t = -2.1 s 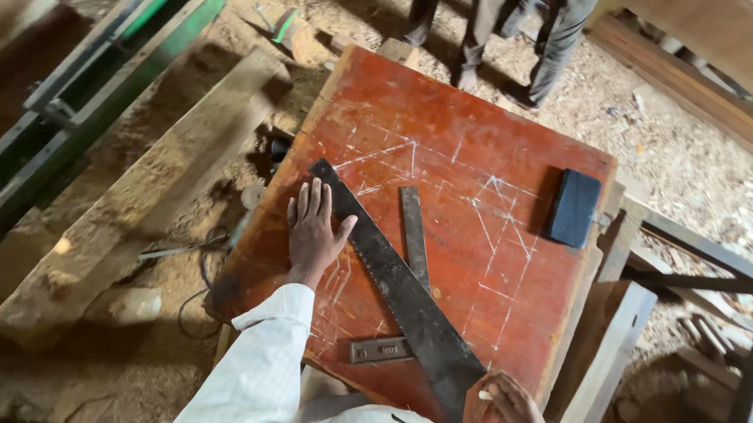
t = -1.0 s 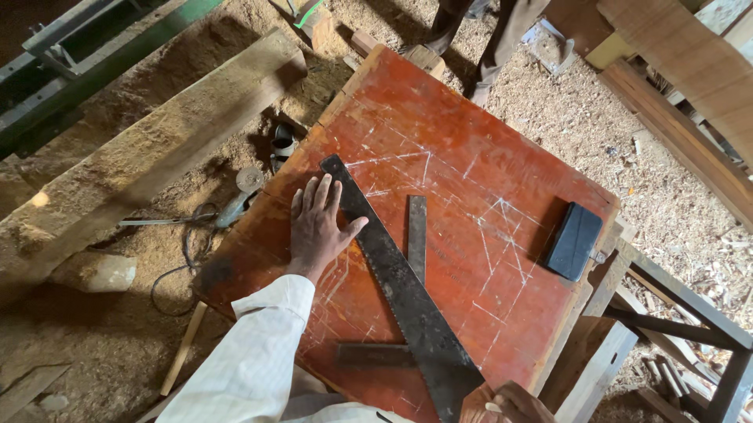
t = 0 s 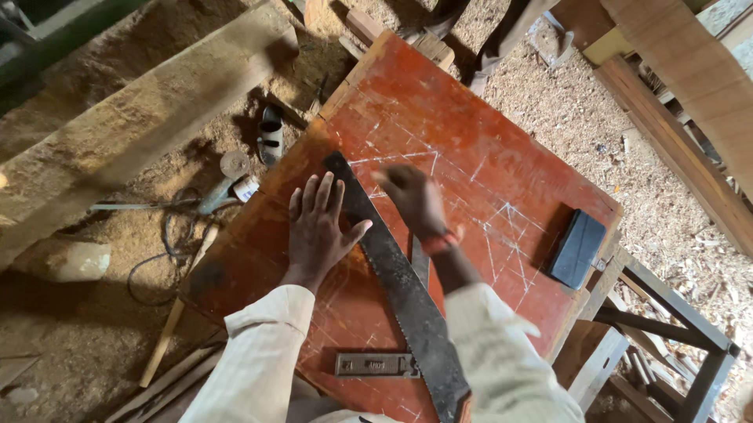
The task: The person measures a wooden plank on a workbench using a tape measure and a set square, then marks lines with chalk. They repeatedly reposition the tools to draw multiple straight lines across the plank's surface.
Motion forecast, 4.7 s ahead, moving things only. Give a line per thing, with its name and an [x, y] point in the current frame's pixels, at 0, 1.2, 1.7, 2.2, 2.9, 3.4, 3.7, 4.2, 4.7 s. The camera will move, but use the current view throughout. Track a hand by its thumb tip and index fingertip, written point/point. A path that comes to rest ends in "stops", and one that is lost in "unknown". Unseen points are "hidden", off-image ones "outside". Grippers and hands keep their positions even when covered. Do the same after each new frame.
hand saw with dark blade and orange handle: [408, 303] [417, 308] [422, 312] [420, 306] [422, 299] [415, 290] [415, 284] stops
white chalk stick: [379, 177] [502, 408] hidden hidden hidden [355, 155] [356, 155] [359, 154] [366, 164]
right hand: [380, 181]/[388, 179] [493, 403]/[495, 382] [504, 406]/[505, 384] [505, 405]/[509, 385] [471, 267]/[471, 256] [360, 155]/[357, 149] [363, 155]/[359, 148] [367, 153]/[363, 148] [375, 165]/[373, 162]

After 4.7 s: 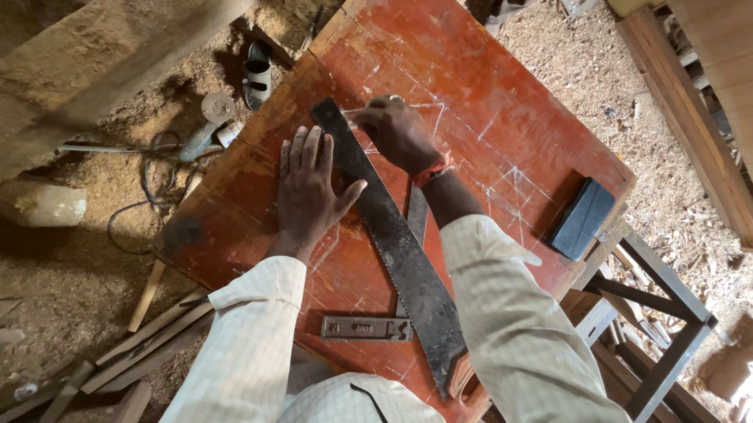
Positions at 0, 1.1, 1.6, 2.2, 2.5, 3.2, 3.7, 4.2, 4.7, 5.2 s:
hand saw with dark blade and orange handle: [404, 258] [404, 273] [391, 339] outside outside outside outside outside outside outside
metal try square: [415, 223] [415, 223] [415, 223] [415, 223] [415, 223] [415, 223] [415, 223] [392, 287] [440, 116] [454, 23]
small white tape measure: hidden hidden [242, 251] [242, 251] [242, 251] [262, 220] [388, 113] [393, 134] stops
white chalk stick: [352, 123] [459, 325] hidden hidden hidden hidden hidden hidden hidden hidden
left hand: [365, 180]/[324, 133] [373, 242]/[398, 211] [390, 186]/[406, 162] [368, 268]/[401, 262] [338, 193]/[346, 152] [252, 262]/[264, 236] [401, 154]/[403, 143] [357, 362]/[360, 329] [391, 165]/[385, 145] [400, 68]/[398, 42]
right hand: [361, 126]/[360, 122] [462, 335]/[468, 327] [474, 411]/[470, 415] outside outside outside outside outside outside outside

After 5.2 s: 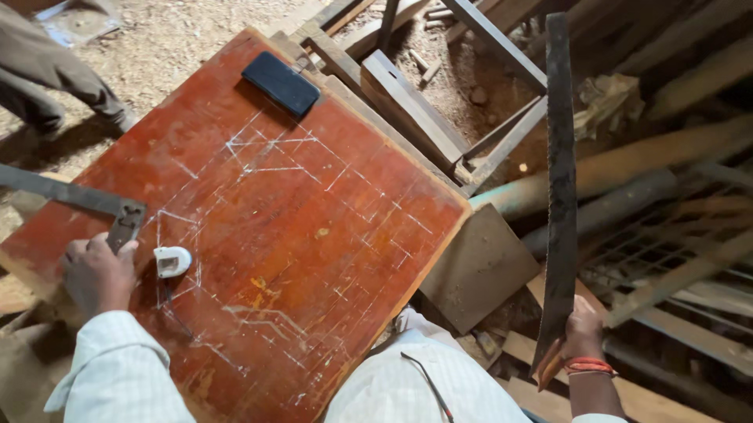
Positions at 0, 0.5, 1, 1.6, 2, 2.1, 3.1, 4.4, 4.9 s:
hand saw with dark blade and orange handle: [561, 223] [555, 210] [396, 156] [265, 265] [236, 206] [237, 200] [186, 178] stops
metal try square: [92, 201] [119, 201] stops
small white tape measure: [172, 261] [172, 261] [172, 261] [172, 261] [172, 261] [172, 261] [182, 250] [413, 277] [435, 250]
white chalk stick: hidden hidden hidden [479, 239] [529, 256] [528, 261] [519, 320] hidden [445, 252]
left hand: [136, 247]/[110, 250] [256, 278]/[252, 278] [417, 317]/[393, 294] [286, 336]/[277, 331] [271, 262]/[274, 264] [275, 259]/[277, 268] [196, 252]/[177, 240] [425, 266]/[392, 263] [421, 247]/[429, 246]
right hand: [563, 297]/[556, 293] [561, 273]/[550, 271] [421, 225]/[410, 219] [483, 237]/[476, 241] [530, 256]/[526, 245] [531, 262]/[527, 250] [529, 292]/[522, 312] [439, 269]/[423, 263] [441, 268]/[435, 239]

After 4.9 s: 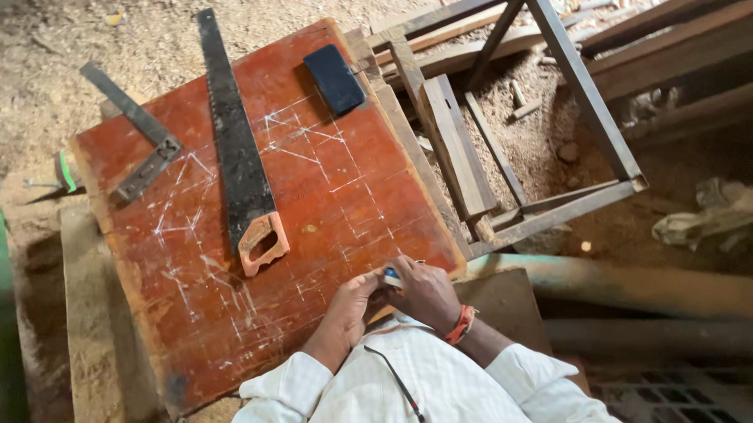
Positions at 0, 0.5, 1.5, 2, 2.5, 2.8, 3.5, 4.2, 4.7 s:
small white tape measure: [389, 276] [407, 300] [404, 334] [407, 333] [401, 333] [402, 330] [399, 328] [411, 319] [321, 333]
white chalk stick: [393, 282] [406, 302] [405, 341] [408, 341] [403, 340] [403, 337] [400, 333] [416, 324] hidden
left hand: [378, 269]/[389, 270] [324, 196]/[323, 187] [329, 198]/[326, 197] [346, 217]/[332, 210] [362, 250]/[338, 216] [361, 248]/[342, 218] [363, 252]/[347, 224] [332, 244]/[323, 226] [311, 313]/[325, 316]
right hand: [383, 296]/[389, 266] [392, 301]/[397, 290] [399, 331]/[406, 325] [404, 331]/[411, 325] [398, 328]/[404, 323] [396, 327]/[403, 322] [392, 326]/[399, 319] [401, 313]/[410, 306] [326, 342]/[331, 322]

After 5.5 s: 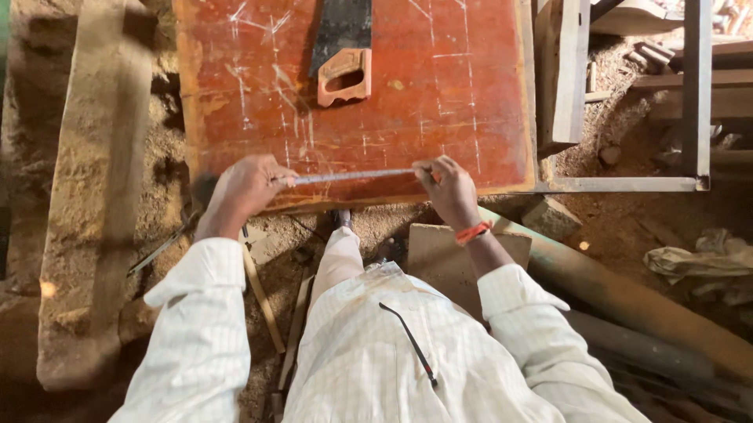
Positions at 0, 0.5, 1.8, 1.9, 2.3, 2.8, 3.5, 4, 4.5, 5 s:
hand saw with dark blade and orange handle: [345, 14] [345, 14] [345, 14] [345, 14] [345, 14] [345, 14] [345, 14] [345, 14] outside [342, 2]
small white tape measure: [278, 181] [307, 170] [308, 164] [309, 161] [318, 162] [318, 165] [314, 167] [270, 92] [295, 46] [326, 7]
white chalk stick: hidden hidden [458, 156] [471, 152] [436, 161] [420, 156] [430, 144] [511, 200] [388, 34] [402, 141]
left hand: [293, 182]/[291, 178] [321, 170]/[321, 162] [321, 161]/[324, 158] [322, 163]/[322, 158] [328, 163]/[327, 157] [329, 164]/[328, 158] [324, 163]/[321, 158] [254, 64]/[252, 65] [282, 23]/[261, 32] outside
right hand: [417, 170]/[418, 163] [408, 159]/[408, 155] [453, 132]/[450, 129] [470, 149]/[469, 137] [432, 160]/[432, 154] [422, 157]/[423, 154] [439, 144]/[441, 142] [504, 202]/[498, 192] [367, 42]/[377, 44] [378, 156]/[392, 146]

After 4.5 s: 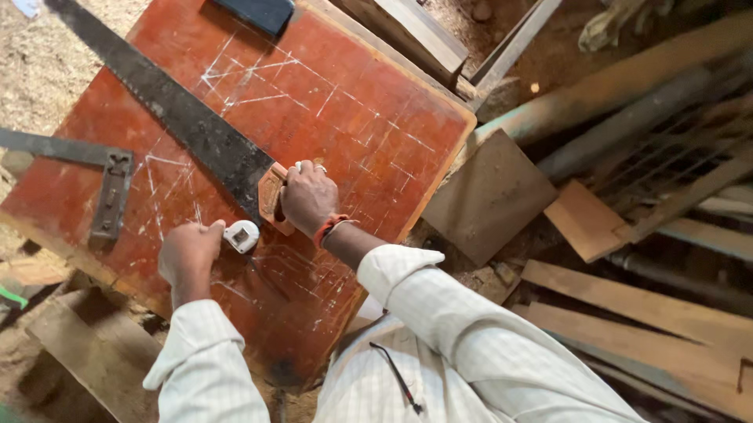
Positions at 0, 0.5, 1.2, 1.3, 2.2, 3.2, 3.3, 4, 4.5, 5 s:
hand saw with dark blade and orange handle: [186, 122] [252, 188] [386, 215] [387, 217] [394, 200] [388, 167] [388, 169] [394, 166] [393, 205] [277, 245]
small white tape measure: [241, 236] [243, 209] [243, 209] [243, 209] [243, 209] [243, 209] [243, 209] [243, 209] [243, 209] [193, 276]
white chalk stick: [298, 167] [375, 237] hidden hidden hidden [386, 93] [387, 95] [406, 184] [401, 303] [291, 313]
left hand: [218, 222]/[208, 240] [238, 186]/[200, 181] [373, 195]/[359, 163] [374, 195]/[360, 165] [377, 191]/[363, 160] [381, 185]/[367, 153] [382, 185]/[368, 153] [384, 183]/[367, 153] [372, 183]/[361, 158] [216, 272]/[178, 248]
right hand: [288, 186]/[296, 180] [368, 263]/[371, 247] [411, 367]/[416, 344] [413, 369]/[417, 345] [423, 335]/[424, 326] [393, 92]/[392, 90] [395, 96]/[393, 95] [412, 183]/[412, 181] [408, 304]/[402, 303] [296, 312]/[296, 305]

